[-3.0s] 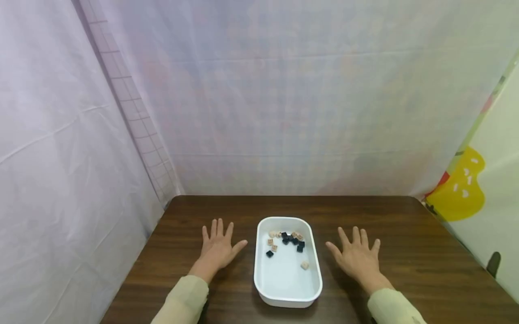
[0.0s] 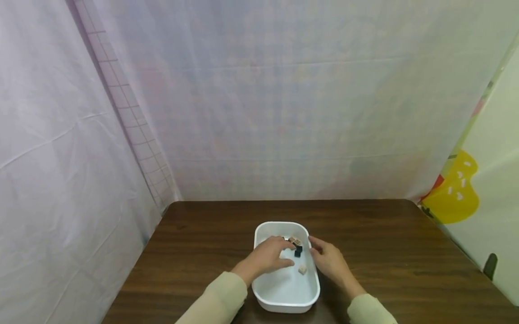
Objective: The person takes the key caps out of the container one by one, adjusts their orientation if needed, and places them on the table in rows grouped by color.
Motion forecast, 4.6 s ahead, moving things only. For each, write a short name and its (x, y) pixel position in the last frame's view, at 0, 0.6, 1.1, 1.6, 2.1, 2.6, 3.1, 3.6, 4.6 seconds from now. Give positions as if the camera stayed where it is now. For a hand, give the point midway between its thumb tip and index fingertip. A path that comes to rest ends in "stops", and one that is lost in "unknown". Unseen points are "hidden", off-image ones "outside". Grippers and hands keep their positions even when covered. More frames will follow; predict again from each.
beige keycap: (302, 270) (302, 270) (303, 271) (297, 259) (276, 236) (237, 231) (234, 243) (235, 245) (236, 247)
left hand: (300, 253) (309, 261) (309, 268) (303, 258) (283, 234) (246, 230) (243, 241) (243, 244) (255, 230)

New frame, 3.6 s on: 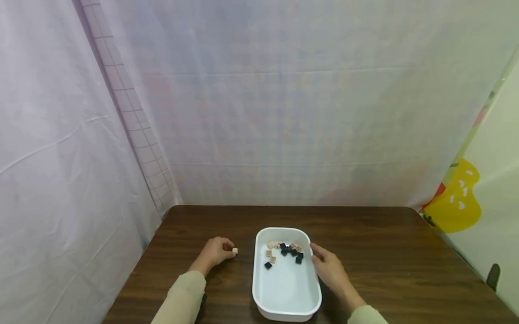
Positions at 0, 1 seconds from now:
left hand: (243, 249) (255, 235)

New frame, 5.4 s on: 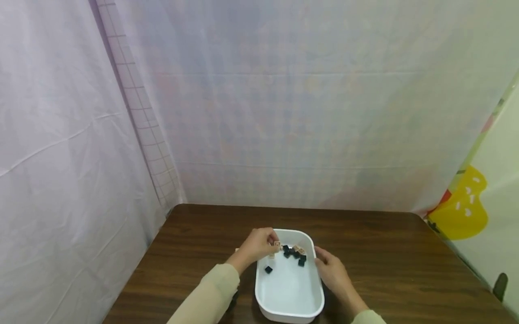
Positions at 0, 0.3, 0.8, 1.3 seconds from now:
beige keycap: (277, 244) (274, 241) (275, 245) (245, 237)
left hand: (285, 243) (287, 244) (283, 239) (254, 234)

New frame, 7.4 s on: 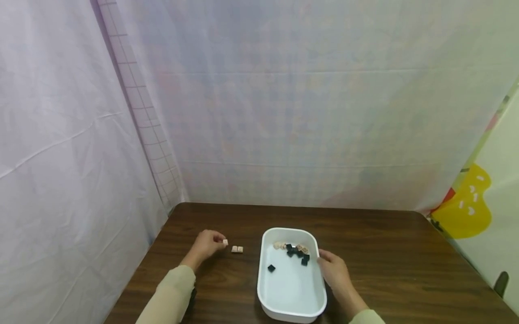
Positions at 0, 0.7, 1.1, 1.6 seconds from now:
left hand: (234, 241) (237, 247) (238, 244) (255, 229)

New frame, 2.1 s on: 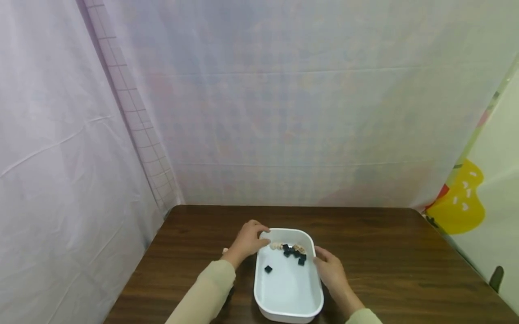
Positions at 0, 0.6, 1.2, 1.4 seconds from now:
left hand: (277, 234) (286, 241) stops

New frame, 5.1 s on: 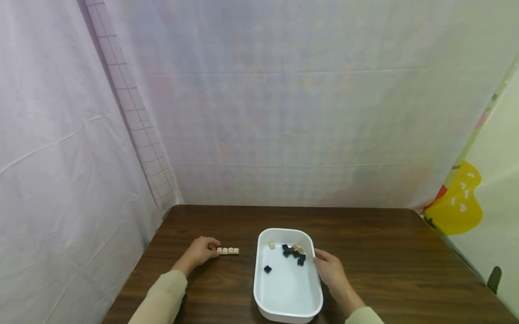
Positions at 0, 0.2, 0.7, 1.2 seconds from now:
left hand: (228, 248) (228, 247) (241, 234) (272, 234)

